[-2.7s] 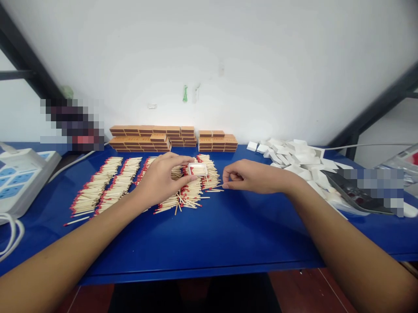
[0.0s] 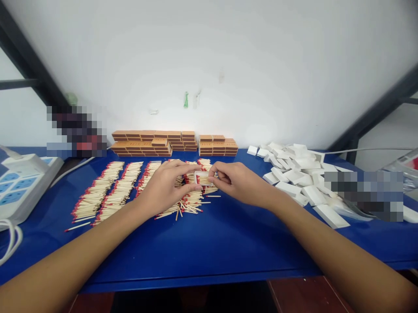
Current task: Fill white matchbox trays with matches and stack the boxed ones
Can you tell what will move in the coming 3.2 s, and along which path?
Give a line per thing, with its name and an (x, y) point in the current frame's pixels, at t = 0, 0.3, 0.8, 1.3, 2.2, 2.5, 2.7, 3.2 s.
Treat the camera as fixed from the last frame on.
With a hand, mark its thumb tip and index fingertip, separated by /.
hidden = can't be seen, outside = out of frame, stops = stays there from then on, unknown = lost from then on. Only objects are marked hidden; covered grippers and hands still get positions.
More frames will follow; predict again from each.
left hand: (203, 186)/(202, 168) (199, 180)/(198, 164) (197, 177)/(197, 164) (198, 178)/(198, 165) (199, 181)/(196, 167) stops
right hand: (214, 180)/(214, 181) (216, 177)/(220, 179) (219, 194)/(217, 198) (218, 194)/(217, 198) (219, 195)/(222, 198) stops

